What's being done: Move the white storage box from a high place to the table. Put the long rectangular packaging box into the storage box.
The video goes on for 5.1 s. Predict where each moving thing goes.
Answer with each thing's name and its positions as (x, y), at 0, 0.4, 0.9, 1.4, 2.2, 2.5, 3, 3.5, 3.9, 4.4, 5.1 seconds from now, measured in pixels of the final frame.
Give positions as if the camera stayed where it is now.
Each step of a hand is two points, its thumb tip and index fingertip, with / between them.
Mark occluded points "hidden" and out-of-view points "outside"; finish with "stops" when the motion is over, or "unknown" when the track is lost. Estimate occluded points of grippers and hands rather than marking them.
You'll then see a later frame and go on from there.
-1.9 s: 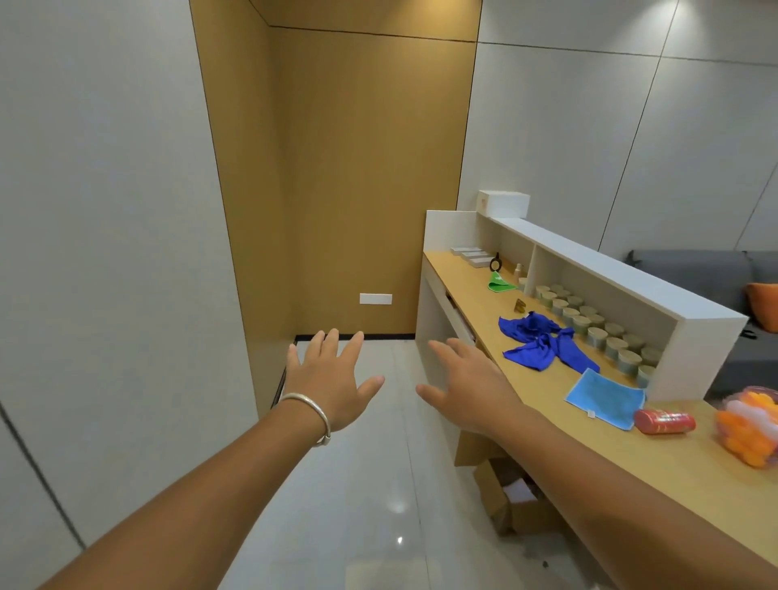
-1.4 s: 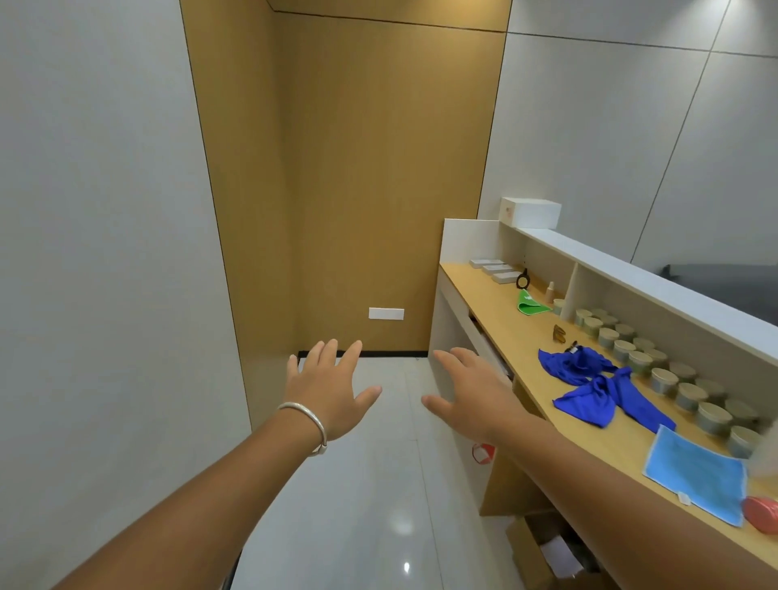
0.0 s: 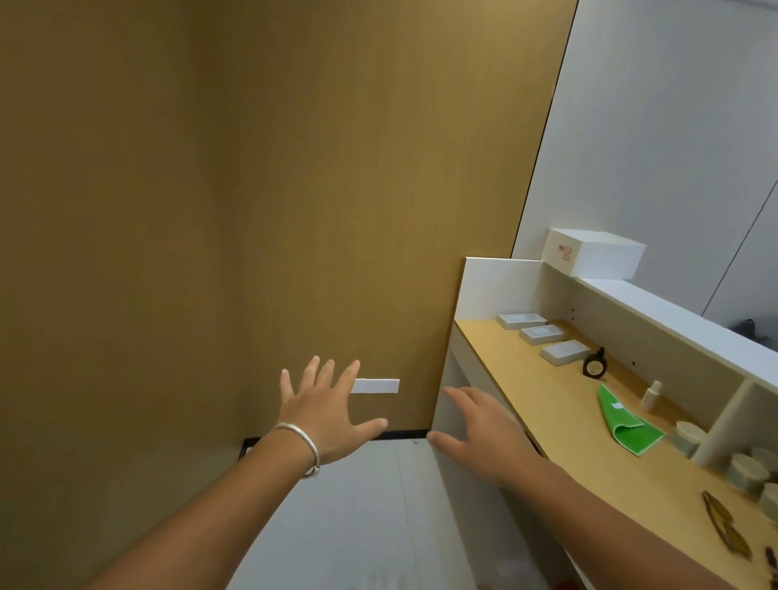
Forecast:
white storage box: (593, 254) (593, 254) (593, 254) (593, 254) (593, 254) (593, 254) (587, 256) (583, 257) (560, 267) (524, 310) (511, 338)
left hand: (386, 417)/(356, 355) (388, 324)/(370, 287) (398, 282)/(388, 257) (447, 265)/(447, 247) (551, 258)/(549, 245) (568, 238)/(552, 239) (574, 240)/(565, 248) (551, 243)/(555, 242) (524, 252)/(533, 248) (497, 287)/(508, 287) (492, 310)/(503, 307)
right hand: (425, 426)/(443, 380) (418, 324)/(432, 298) (428, 286)/(439, 270) (470, 273)/(486, 264) (588, 268)/(609, 260) (616, 247)/(638, 243) (632, 244)/(646, 247) (632, 251)/(629, 249) (598, 268)/(605, 254) (542, 320)/(553, 312) (520, 350)/(536, 347)

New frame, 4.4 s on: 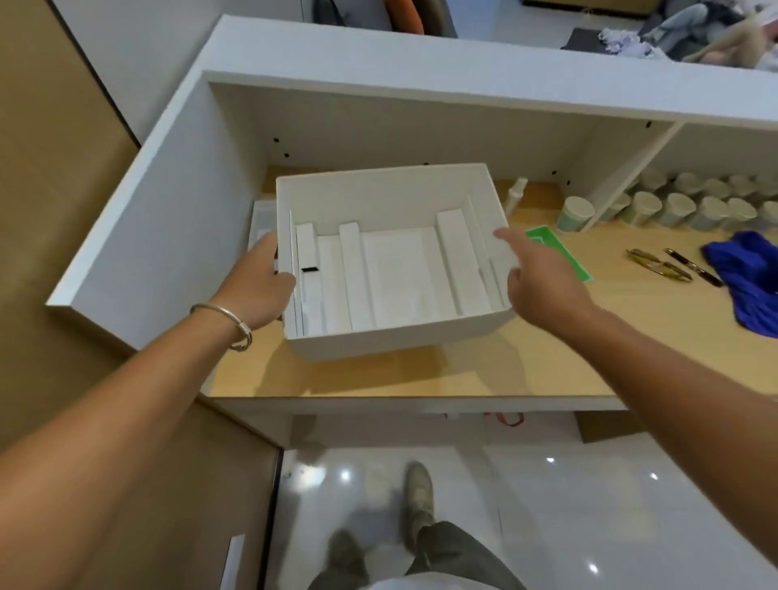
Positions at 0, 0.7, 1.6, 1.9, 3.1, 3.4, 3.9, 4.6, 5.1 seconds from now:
white storage box: (391, 259) (400, 315) stops
long white packaging box with product picture: (263, 225) (263, 225) (263, 225) (270, 234) (349, 247) (378, 292) (367, 304) (359, 320) (356, 325)
left hand: (285, 271)/(308, 244) (320, 317)/(328, 289) (275, 245)/(251, 225) (285, 274)/(246, 247) (381, 300)/(318, 246) (414, 340)/(375, 295) (410, 350)/(353, 295) (388, 356)/(334, 310) (384, 342)/(324, 309)
right hand: (521, 268)/(498, 226) (493, 338)/(491, 301) (384, 224)/(382, 191) (307, 202)/(303, 178) (408, 190)/(405, 161) (438, 217)/(435, 188) (433, 228)/(429, 200) (430, 251)/(430, 226) (426, 254)/(428, 232)

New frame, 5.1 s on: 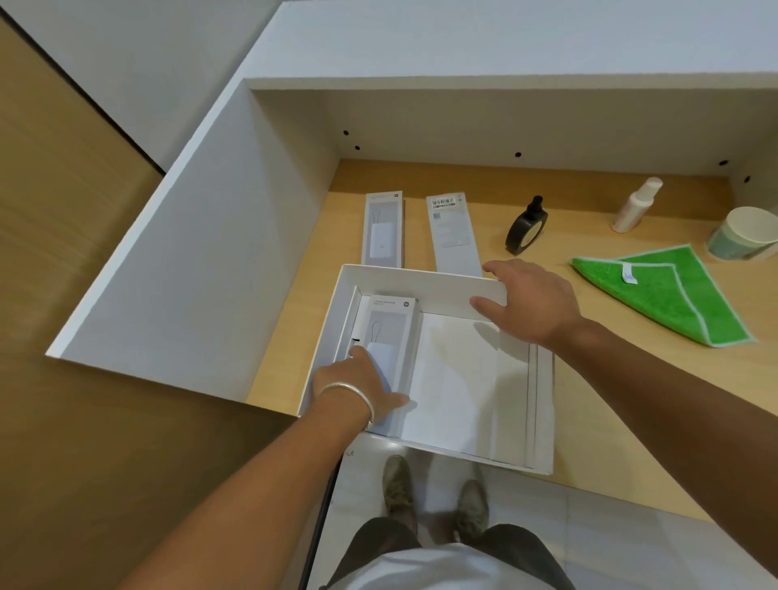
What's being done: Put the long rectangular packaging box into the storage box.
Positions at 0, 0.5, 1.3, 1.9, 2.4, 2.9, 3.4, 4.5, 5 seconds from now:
white storage box: (432, 367) (432, 367) (432, 367) (432, 367) (432, 367) (432, 367) (432, 367) (435, 366) (500, 377)
long white packaging box with product picture: (383, 230) (383, 230) (386, 236) (351, 182) (369, 327) (377, 349) (373, 355) (675, 418) (675, 418)
long white packaging box with barcode: (453, 235) (453, 235) (452, 245) (481, 205) (492, 264) (470, 344) (464, 374) (739, 453) (739, 453)
left hand: (407, 391)/(353, 339) (350, 257)/(331, 223) (406, 255)/(379, 210) (376, 201)/(351, 152) (392, 358)/(369, 278) (393, 373)/(372, 303) (390, 371)/(368, 318) (329, 334)/(334, 342) (392, 342)/(392, 282)
right hand: (471, 295)/(485, 262) (464, 257)/(479, 222) (432, 260)/(453, 222) (453, 214)/(486, 167) (471, 281)/(507, 213) (448, 359)/(483, 292) (422, 380)/(463, 318) (436, 374)/(454, 325) (570, 411)/(598, 352)

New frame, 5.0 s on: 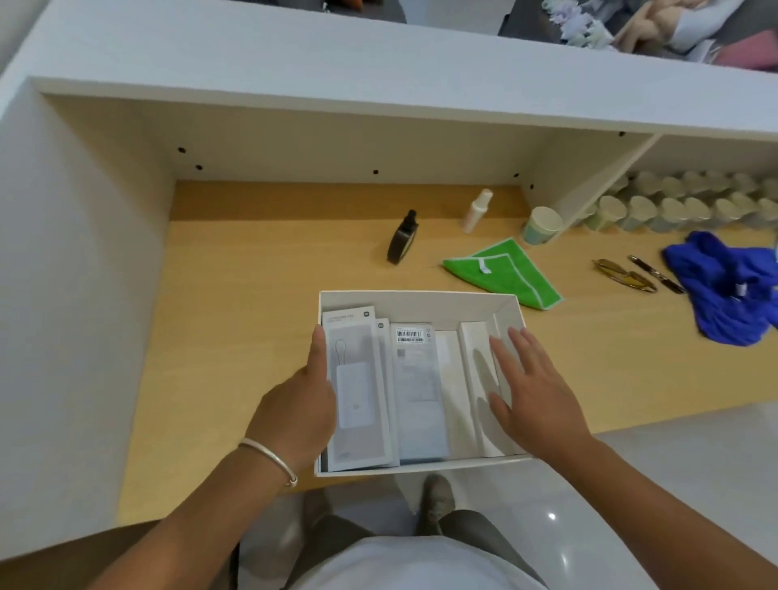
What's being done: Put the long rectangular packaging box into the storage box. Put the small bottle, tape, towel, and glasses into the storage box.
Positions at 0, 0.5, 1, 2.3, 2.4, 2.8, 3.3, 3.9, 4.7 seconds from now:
white storage box: (423, 381) (547, 379) (608, 370) (599, 370) stops
black round bottle-shaped item: (402, 238) (402, 238) (402, 238) (403, 234) (407, 235) (497, 227) (660, 338) (630, 382) (633, 398)
small white spray bottle: (477, 210) (477, 210) (477, 210) (476, 209) (477, 210) (537, 201) (709, 244) (682, 309) (606, 328)
left hand: (319, 380)/(305, 316) (485, 380)/(469, 325) (557, 366)/(528, 321) (411, 239)/(401, 230) (414, 240)/(404, 230) (508, 234)/(497, 217) (679, 342)/(658, 335) (665, 397)/(625, 383) (556, 274)/(566, 268)
right hand: (488, 391)/(496, 336) (617, 387)/(622, 336) (672, 371)/(673, 318) (470, 216)/(475, 208) (472, 213)/(476, 209) (533, 206)/(532, 195) (707, 252)/(699, 233) (683, 320)/(675, 304) (609, 328)/(606, 318)

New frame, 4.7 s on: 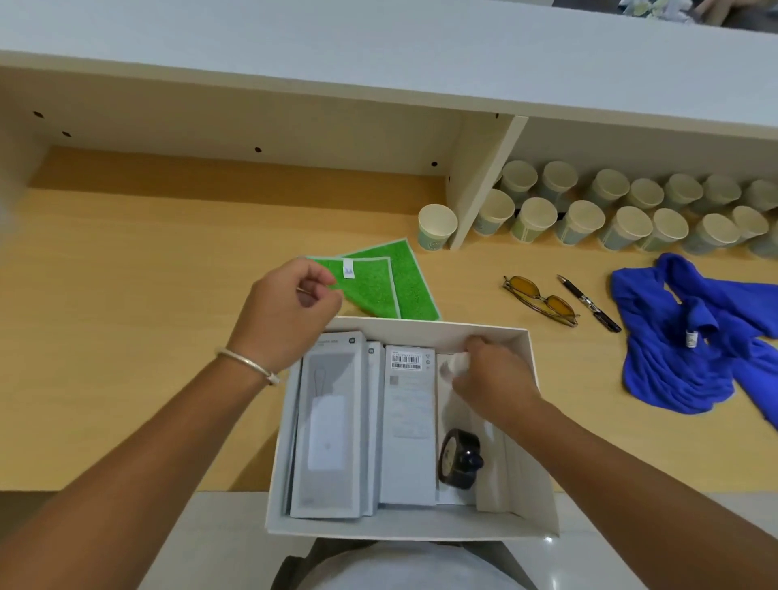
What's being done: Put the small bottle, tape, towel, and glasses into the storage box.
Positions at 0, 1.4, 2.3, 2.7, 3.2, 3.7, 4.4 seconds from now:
white storage box: (411, 428) (411, 428) (411, 428) (411, 428) (408, 420) (413, 423) (483, 429)
small white spray bottle: (456, 365) (652, 368) stops
green towel: (383, 283) (386, 273) (396, 398) (602, 418) stops
yellow-lens sunglasses: (541, 300) (529, 296) (543, 322) (565, 315) (431, 353) (407, 378) (593, 406)
left hand: (336, 293)/(334, 288) (361, 286)/(366, 274) (432, 411)/(398, 391) (387, 396)/(364, 372) (326, 357)/(300, 316) (316, 386)/(320, 356) (372, 415)/(374, 347)
right hand: (455, 367)/(462, 353) (542, 320)/(549, 312) (560, 351)/(573, 344) (584, 357)/(594, 348) (433, 411)/(456, 406) (383, 414)/(413, 402) (560, 441)/(582, 380)

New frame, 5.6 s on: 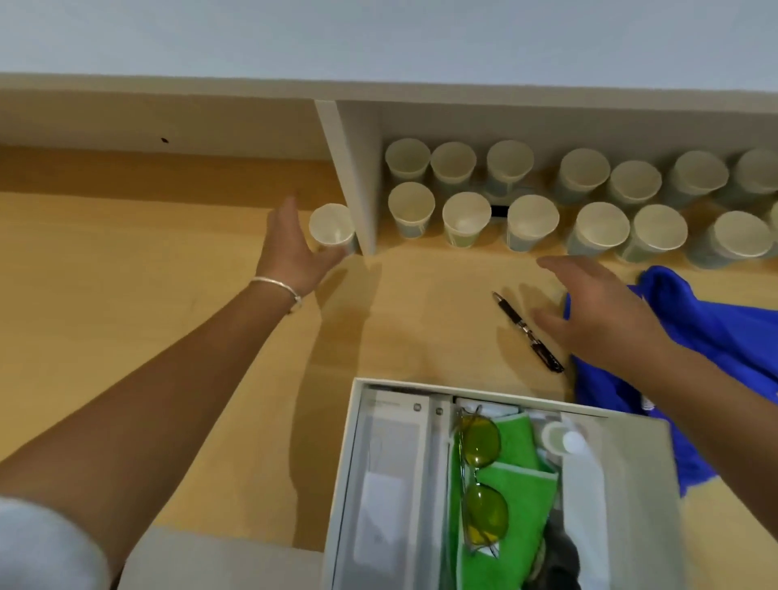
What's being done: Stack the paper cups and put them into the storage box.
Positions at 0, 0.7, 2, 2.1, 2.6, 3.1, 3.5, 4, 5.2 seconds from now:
paper cup: (332, 228) (315, 236) (424, 217) (425, 227) (412, 262) (410, 263) (409, 263) (417, 268) (423, 256)
paper cup: (411, 208) (411, 208) (423, 225) (425, 234) (411, 269) (409, 271) (410, 270) (419, 275) (423, 262)
paper cup: (466, 218) (466, 218) (466, 218) (466, 218) (466, 218) (466, 218) (466, 218) (468, 226) (426, 248)
paper cup: (531, 221) (531, 221) (531, 221) (530, 221) (525, 220) (515, 181) (463, 214) (471, 218) (428, 241)
left hand: (352, 248)/(295, 194) (344, 253)/(307, 214) (446, 238)/(413, 206) (444, 245)/(412, 212) (431, 295)/(407, 239) (426, 295)/(402, 241) (419, 293)/(402, 246) (421, 301)/(406, 250) (407, 290)/(405, 227)
right hand: (532, 310)/(541, 256) (477, 259)/(488, 208) (488, 244)/(497, 194) (492, 243)/(502, 192) (515, 237)/(543, 189) (499, 193)/(537, 145) (449, 230)/(471, 185) (451, 243)/(479, 190) (410, 279)/(430, 206)

